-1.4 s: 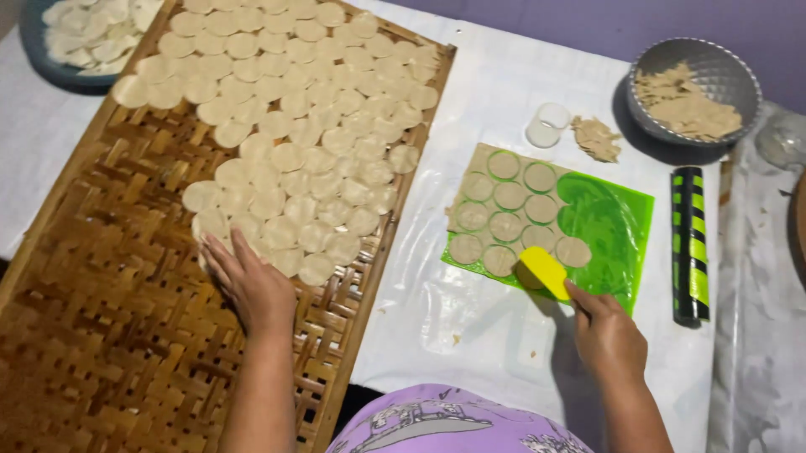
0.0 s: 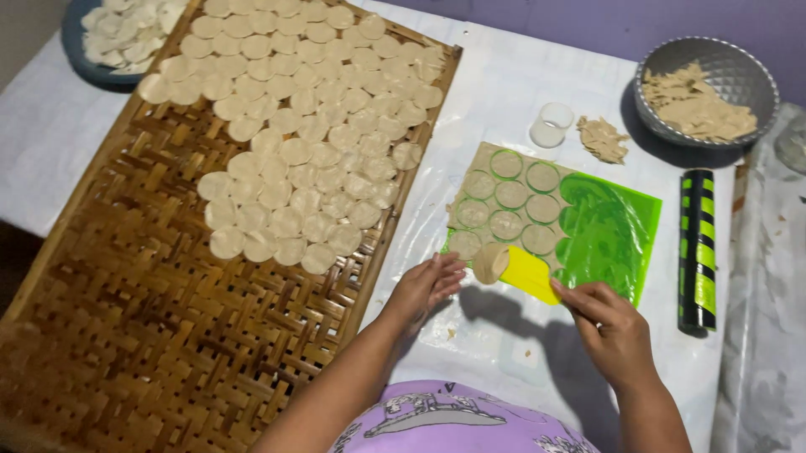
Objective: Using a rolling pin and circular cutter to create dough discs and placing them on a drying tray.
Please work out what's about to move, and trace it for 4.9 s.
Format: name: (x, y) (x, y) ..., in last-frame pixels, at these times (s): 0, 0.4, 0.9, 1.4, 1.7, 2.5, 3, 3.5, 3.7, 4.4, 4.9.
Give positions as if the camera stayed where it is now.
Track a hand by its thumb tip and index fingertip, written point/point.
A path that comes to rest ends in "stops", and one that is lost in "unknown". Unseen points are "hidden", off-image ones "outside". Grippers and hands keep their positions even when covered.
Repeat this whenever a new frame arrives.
yellow spatula: (529, 274) (473, 286) (474, 286) (481, 284) (486, 284) (607, 285) (610, 267) (617, 231) (605, 214) (614, 164) (632, 152)
dough disc: (490, 262) (439, 282) (220, 222) (213, 214) stops
dough scrap strip: hidden hidden hidden hidden hidden (573, 238) (589, 248) (599, 214) (588, 204) (596, 151) (616, 138)
left hand: (435, 256)/(456, 258) (429, 274)/(433, 264) (227, 239)/(223, 217) (190, 217)/(183, 192) (189, 221)/(168, 191) (373, 264)/(364, 232) (438, 292)/(439, 262) (436, 294)/(436, 262) stops
right hand: (574, 315)/(556, 287) (520, 315)/(499, 296) (516, 311)/(502, 294) (522, 310)/(508, 294) (529, 309)/(513, 291) (639, 318)/(625, 310) (631, 301)/(627, 289) (636, 259)/(633, 251) (635, 246)/(622, 231) (631, 191)/(628, 180) (644, 177)/(636, 189)

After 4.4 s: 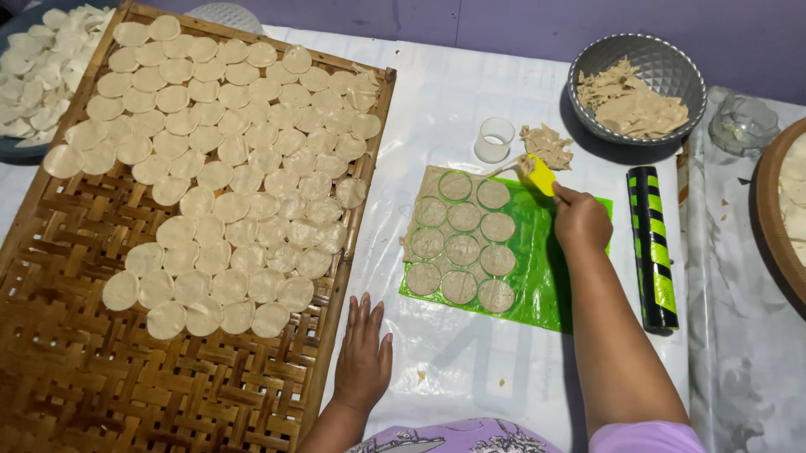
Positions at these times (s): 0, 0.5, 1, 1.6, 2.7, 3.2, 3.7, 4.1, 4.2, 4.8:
yellow spatula: (540, 176) (557, 159) (543, 244) (530, 248) (436, 304) (417, 304) (448, 294) (451, 291) (449, 289) (547, 252)
dough disc: (497, 226) (497, 226) (497, 226) (497, 226) (398, 303) (274, 300) (128, 254) (115, 257) (108, 259) (94, 261)
dough scrap strip: (523, 165) (540, 147) hidden hidden hidden hidden hidden hidden hidden hidden
left hand: (388, 339)/(379, 304) (387, 336)/(377, 302) (387, 341)/(376, 307) (383, 343)/(374, 309) (356, 288)/(384, 295) (236, 299)/(260, 293) (83, 244)/(115, 247) (78, 246)/(102, 253) (76, 249)/(103, 261) (163, 258)/(116, 243)
right hand: (560, 201)/(557, 190) (572, 181)/(567, 195) (575, 268)/(571, 259) (563, 268)/(557, 259) (489, 319)/(467, 300) (461, 317)/(451, 301) (492, 306)/(481, 293) (492, 303)/(484, 289) (491, 303)/(482, 288) (581, 287)/(580, 271)

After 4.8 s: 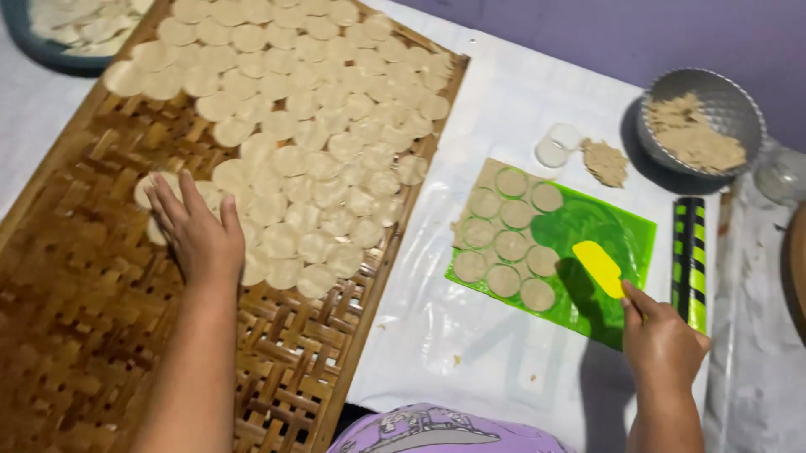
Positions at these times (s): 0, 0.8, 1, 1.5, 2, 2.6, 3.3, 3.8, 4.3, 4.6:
yellow spatula: (598, 267) (565, 282) (561, 274) (496, 300) (473, 295) (487, 284) (496, 275) (599, 278) (575, 320) (577, 316)
dough disc: (543, 260) (543, 260) (542, 255) (460, 295) (389, 284) (193, 161) stops
left hand: (228, 200)/(186, 174) (434, 312)/(424, 278) (423, 305)/(415, 270) (432, 265)/(452, 278) (378, 275)/(385, 268) (174, 146)/(187, 146) (181, 150)/(156, 134) (376, 259)/(360, 217) (445, 318)/(441, 286) (442, 318)/(437, 287)
right hand: (628, 305)/(628, 290) (600, 310)/(586, 298) (586, 306)/(582, 292) (540, 329)/(528, 307) (513, 319)/(505, 300) (530, 305)/(521, 288) (539, 297)/(530, 279) (628, 312)/(628, 300) (614, 349)/(601, 339) (617, 344)/(600, 332)

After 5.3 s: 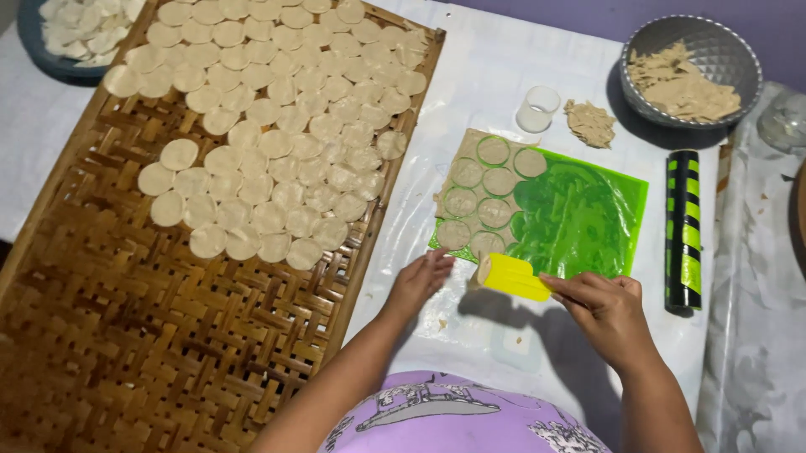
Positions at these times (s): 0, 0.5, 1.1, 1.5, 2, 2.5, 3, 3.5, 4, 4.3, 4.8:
yellow spatula: (515, 277) (476, 278) (493, 272) (509, 270) (491, 256) (568, 213) (557, 184) (500, 173) (444, 219) (445, 224) (480, 230)
dough disc: (485, 269) (444, 273) (186, 140) (198, 121) (187, 116) stops
dough disc: (529, 162) (529, 162) (529, 162) (529, 162) (529, 162) (529, 162) (529, 162) (476, 162) (415, 211) (343, 187) (223, 135)
left hand: (428, 252)/(445, 249) (434, 265)/(440, 264) (167, 128)/(174, 125) (177, 129)/(189, 112) (160, 125)/(160, 114) (348, 195)/(354, 165) (412, 253)/(422, 223) (402, 203)/(417, 195) (405, 205)/(411, 205) (319, 185)/(326, 178) (204, 134)/(207, 127)
right hand: (554, 298)/(543, 284) (523, 301)/(508, 282) (537, 289)/(525, 274) (555, 283)/(541, 269) (535, 274)/(525, 257) (595, 243)/(588, 230) (588, 203)/(572, 197) (531, 201)/(523, 183) (483, 239)/(472, 219) (484, 246)/(474, 226) (520, 248)/(512, 229)

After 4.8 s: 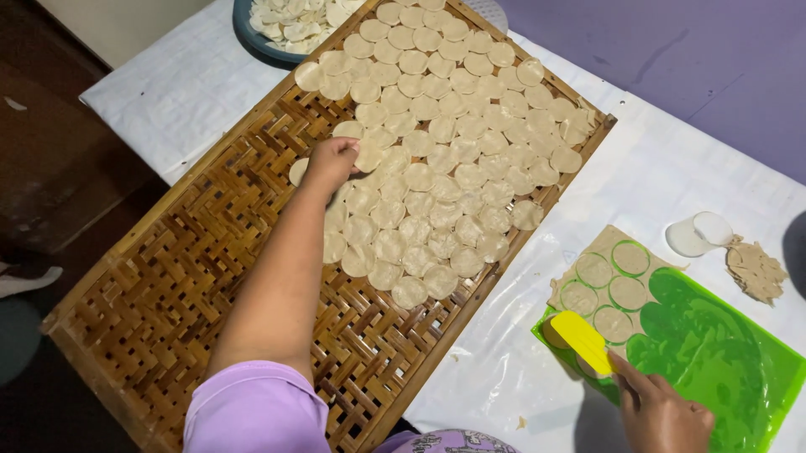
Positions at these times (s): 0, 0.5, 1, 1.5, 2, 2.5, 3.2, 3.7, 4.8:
yellow spatula: (582, 341) (591, 335) (679, 333) (681, 299) (652, 246) (582, 296) outside (718, 341) (644, 337)
dough scrap strip: hidden hidden (656, 261) (663, 267) (637, 233) (561, 289) (800, 285) (742, 287) (742, 287)
left hand: (356, 152)/(359, 145) (326, 155)/(329, 130) (485, 286)/(496, 264) (515, 331)/(531, 309) (516, 330)/(530, 307) (507, 319)/(514, 291) (505, 321)/(516, 294) (537, 353)/(530, 321) (519, 361)/(523, 355)
right hand: (623, 381)/(620, 357) (632, 382)/(627, 355) (717, 377)/(704, 362) (704, 335)/(699, 325) (680, 271)/(672, 262) (620, 320)/(611, 306) (794, 359)/outside (731, 403)/(732, 379) (665, 385)/(657, 375)

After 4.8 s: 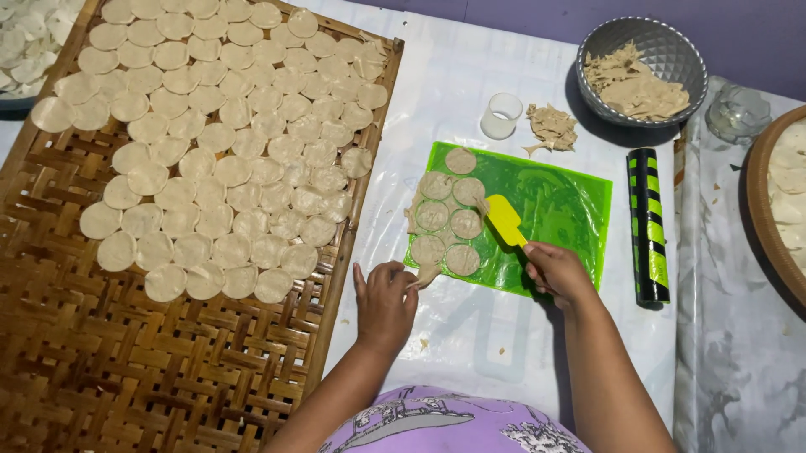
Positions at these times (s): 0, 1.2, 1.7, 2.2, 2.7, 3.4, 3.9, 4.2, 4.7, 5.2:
yellow spatula: (504, 219) (454, 278) (558, 180) (566, 143) (557, 201) (503, 213) (500, 199) (451, 216) (419, 261) (432, 259)
dough disc: (469, 191) (469, 191) (469, 191) (469, 191) (469, 191) (469, 191) (474, 192) (421, 210) (378, 264) (165, 265)
dough scrap strip: (423, 277) (430, 258) (547, 149) (550, 137) (547, 148) (547, 148) (547, 148) hidden hidden hidden
left hand: (412, 291)/(412, 284) (421, 266)/(421, 235) (415, 283)/(397, 246) (419, 287)/(404, 251) (419, 291)/(404, 253) (419, 292)/(406, 256) (410, 283)/(393, 246) (349, 240)/(371, 227) (347, 241)/(378, 250) (131, 273)/(139, 260)
right hand: (530, 249)/(525, 245) (485, 302)/(473, 295) (577, 213)/(575, 201) (578, 194)/(573, 169) (574, 250)/(577, 227) (534, 235)/(514, 225) (528, 231)/(513, 213) (490, 243)/(469, 224) (464, 283)/(439, 263) (476, 285)/(456, 268)

